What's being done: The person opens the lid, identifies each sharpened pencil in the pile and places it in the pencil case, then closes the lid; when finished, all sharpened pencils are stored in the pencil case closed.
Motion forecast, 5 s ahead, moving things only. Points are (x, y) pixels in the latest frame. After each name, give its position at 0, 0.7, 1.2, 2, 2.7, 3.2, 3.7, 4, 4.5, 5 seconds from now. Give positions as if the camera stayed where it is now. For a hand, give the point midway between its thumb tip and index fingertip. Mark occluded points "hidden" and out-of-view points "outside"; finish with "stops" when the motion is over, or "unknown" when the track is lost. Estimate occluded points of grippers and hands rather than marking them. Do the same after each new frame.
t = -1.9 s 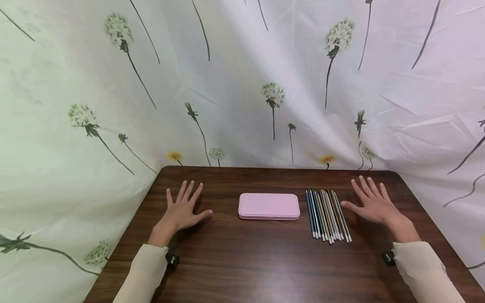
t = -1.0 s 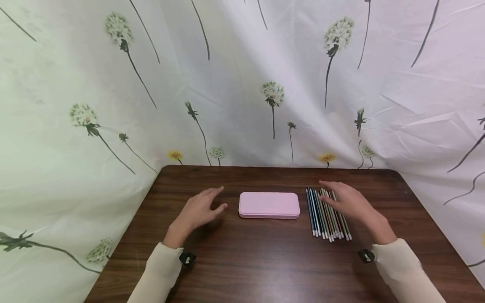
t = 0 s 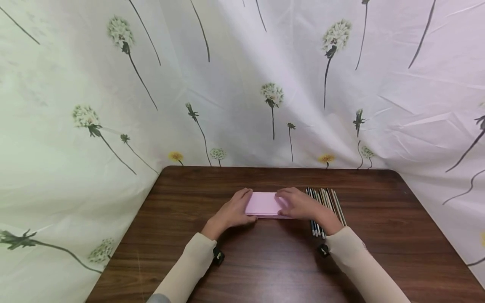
right hand: (267, 204) (267, 208) (266, 210) (267, 209) (267, 206) (269, 195) (284, 171) (284, 172) (283, 175) (292, 173)

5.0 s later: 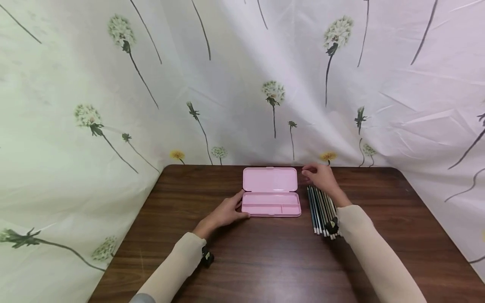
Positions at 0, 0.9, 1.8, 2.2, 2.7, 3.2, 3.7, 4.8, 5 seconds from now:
pale blue-green pencil: (342, 209) (342, 209) (347, 213) (348, 212) (337, 202) (315, 192) (293, 188) (271, 201) (271, 203)
right hand: (293, 171) (333, 195) (335, 212) (335, 211) (324, 202) (305, 193) (284, 189) (261, 201) (261, 202)

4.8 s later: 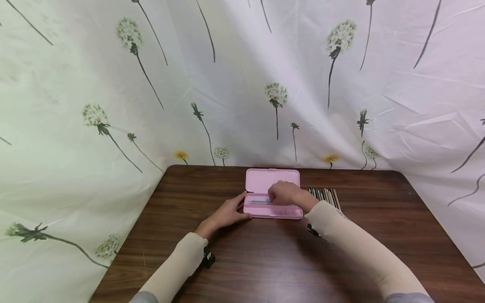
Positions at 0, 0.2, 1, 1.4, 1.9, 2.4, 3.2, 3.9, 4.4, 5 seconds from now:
right hand: (263, 201) (263, 202) (266, 199) (283, 190) (310, 189) (326, 197) (327, 212) (327, 213) (328, 214) (324, 208)

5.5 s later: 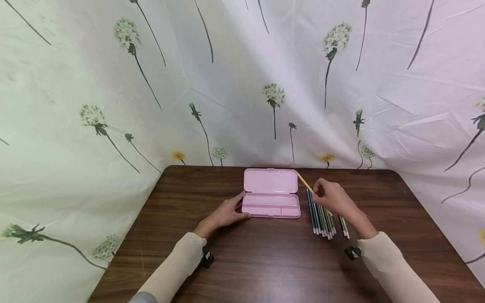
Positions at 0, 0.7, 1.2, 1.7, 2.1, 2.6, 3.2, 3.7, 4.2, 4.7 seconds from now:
orange-yellow pencil: (314, 193) (293, 188) (279, 188) (273, 196) (273, 201) stops
right hand: (305, 195) (283, 188) (271, 189) (265, 197) (262, 200) (262, 202) (267, 196) (286, 194) (310, 197) (321, 204)

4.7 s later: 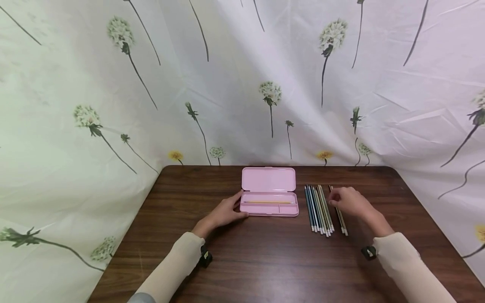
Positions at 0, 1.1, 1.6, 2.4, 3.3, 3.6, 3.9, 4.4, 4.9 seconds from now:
light blue pencil: (327, 209) (329, 207) (329, 204) (316, 196) (283, 184) (277, 187) (273, 191) (272, 196) (270, 200)
right hand: (319, 202) (321, 207) (318, 206) (305, 196) (276, 185) (268, 187) (264, 190) (262, 196) (261, 197)

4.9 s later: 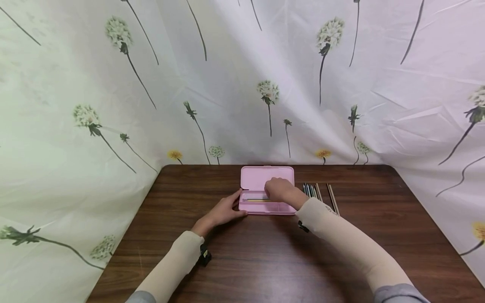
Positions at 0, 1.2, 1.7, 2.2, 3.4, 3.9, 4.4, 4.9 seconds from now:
right hand: (259, 196) (272, 194) (291, 195) (306, 200) (315, 204) stops

